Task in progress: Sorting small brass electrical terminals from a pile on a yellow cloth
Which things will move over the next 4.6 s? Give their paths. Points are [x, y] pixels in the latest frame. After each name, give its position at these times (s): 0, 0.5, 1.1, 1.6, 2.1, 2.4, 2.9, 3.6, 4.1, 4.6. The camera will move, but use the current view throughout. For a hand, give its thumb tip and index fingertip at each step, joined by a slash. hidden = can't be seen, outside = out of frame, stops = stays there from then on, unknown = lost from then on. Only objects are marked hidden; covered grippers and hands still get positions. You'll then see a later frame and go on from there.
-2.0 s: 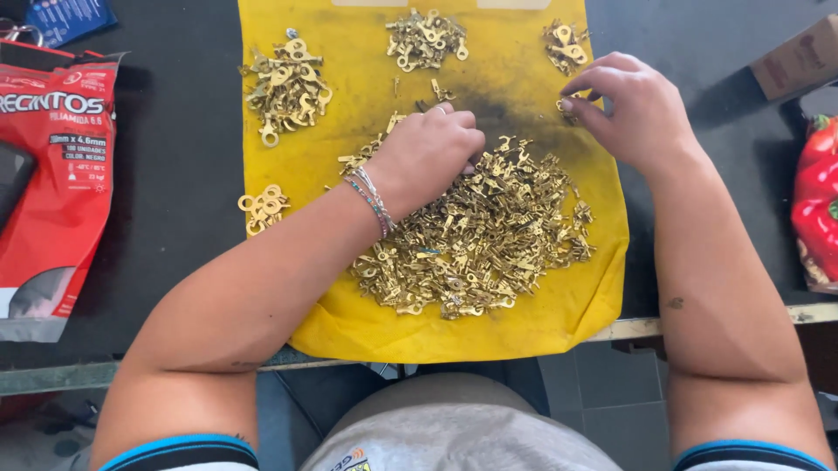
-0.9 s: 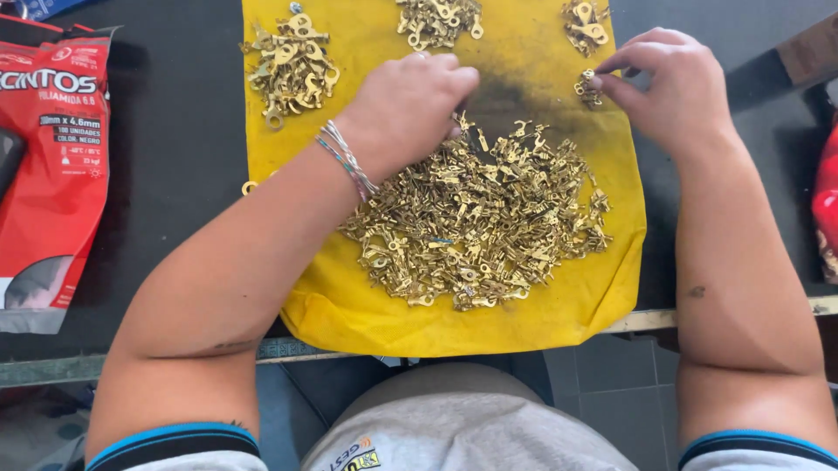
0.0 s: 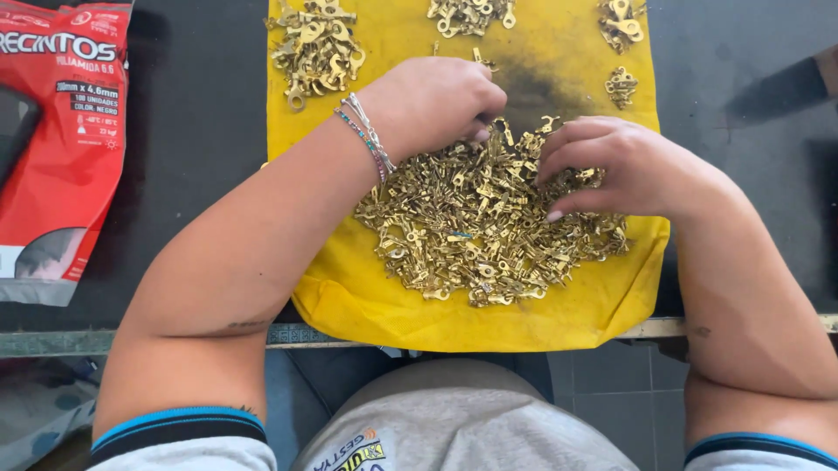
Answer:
small brass terminal: hidden hidden hidden [572, 157] [608, 87] hidden hidden hidden hidden hidden
left hand: [483, 143]/[473, 124] [483, 163]/[489, 134] [499, 213]/[502, 183] [488, 217]/[507, 175] [474, 221]/[478, 187] [484, 182]/[498, 182] [504, 169]/[498, 177] [497, 171]/[491, 187] [500, 173]/[496, 187] [541, 155]/[534, 150]
right hand: [554, 217]/[541, 182] [553, 208]/[547, 179] [541, 224]/[534, 210] [578, 163]/[573, 152] [611, 90]/[623, 77] [565, 179]/[562, 164] [535, 197]/[529, 186] [610, 90]/[620, 87] [654, 56]/[663, 59] [559, 149]/[560, 130]

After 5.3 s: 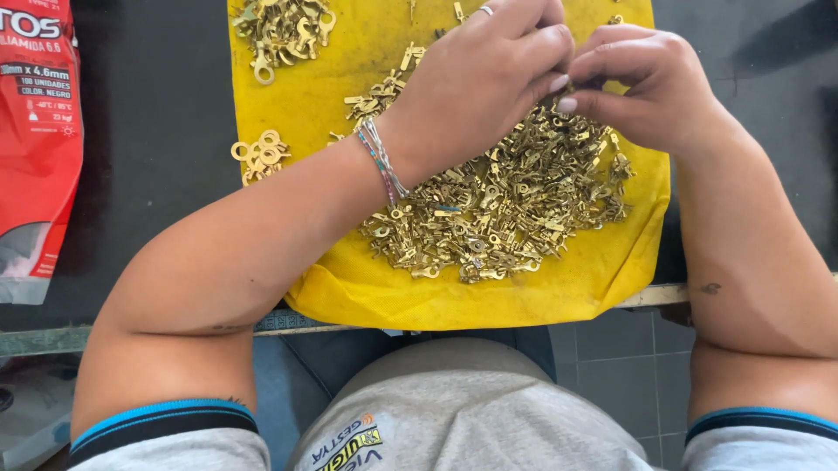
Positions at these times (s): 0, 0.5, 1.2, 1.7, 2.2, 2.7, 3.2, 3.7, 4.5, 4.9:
small brass terminal: [563, 92] [624, 31] hidden hidden hidden hidden hidden hidden hidden hidden
left hand: [564, 72]/[546, 68] [523, 166]/[510, 185] [526, 179]/[522, 169] [564, 100]/[559, 101] [539, 183]/[531, 161] [526, 208]/[533, 202] [515, 240]/[525, 218] [523, 222]/[525, 205] [498, 215]/[496, 212] [503, 198]/[488, 197]
right hand: [555, 106]/[567, 86] [626, 40]/[645, 29] [589, 79]/[590, 49] [558, 151]/[550, 108] [630, 33]/[662, 29] [624, 39]/[637, 33] [613, 49]/[621, 41] [579, 172]/[575, 156] [534, 236]/[522, 214] [530, 225]/[526, 217]

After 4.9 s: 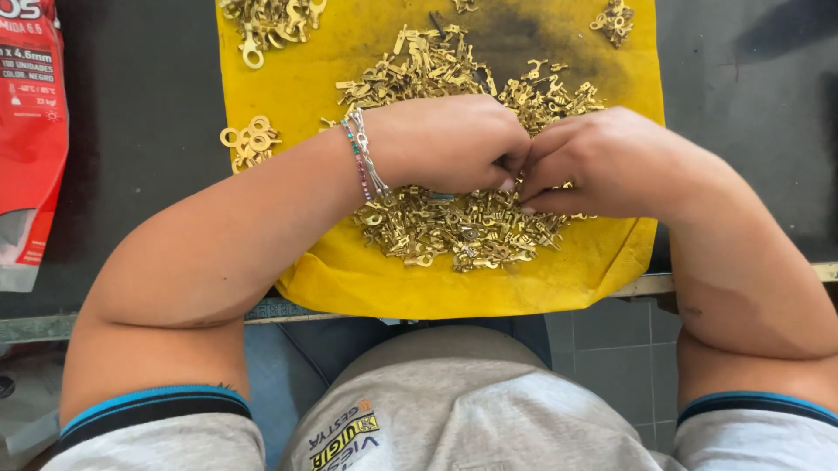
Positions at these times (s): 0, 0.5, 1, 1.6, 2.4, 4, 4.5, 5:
left hand: [504, 184]/[488, 184] [500, 182]/[480, 180] [507, 175]/[478, 176] [511, 172]/[475, 179] [569, 105]/[522, 172] [554, 143]/[520, 170] [552, 149]/[521, 171] [550, 156]/[515, 179]
right hand: [531, 212]/[527, 204] [525, 224]/[522, 215] [526, 227]/[525, 220] [530, 229]/[527, 219] [526, 166]/[534, 143] [558, 209]/[541, 206] [561, 211]/[546, 201] unknown

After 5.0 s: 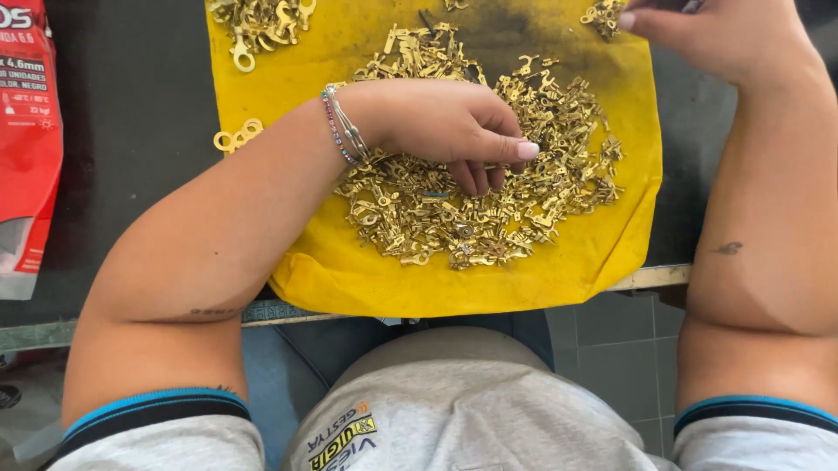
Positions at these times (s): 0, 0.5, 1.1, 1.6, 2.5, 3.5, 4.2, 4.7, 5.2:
small brass terminal: hidden hidden [519, 90] [607, 21] hidden hidden hidden hidden hidden
flat brass ring terminal: hidden hidden hidden hidden hidden [546, 132] [518, 79] hidden hidden
left hand: [536, 154]/[503, 178] [541, 31]/[544, 76] [542, 34]/[556, 71] [537, 74]/[536, 17] [504, 181]/[513, 145] [551, 145]/[513, 144] [518, 85]/[507, 79] unknown

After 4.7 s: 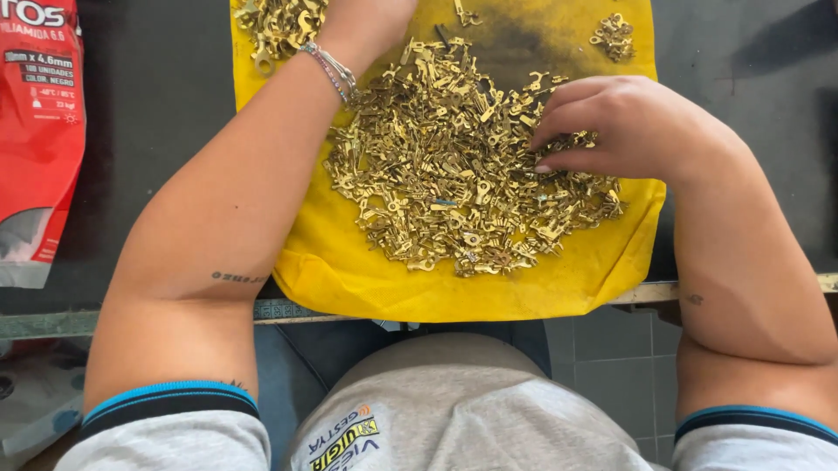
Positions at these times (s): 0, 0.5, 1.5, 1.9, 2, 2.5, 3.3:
right hand: [543, 168]/[533, 152] [552, 169]/[539, 147] [545, 172]/[535, 167] [551, 171]/[538, 157] [549, 177]/[533, 159] [538, 175]/[531, 169] [539, 145]/[541, 133]

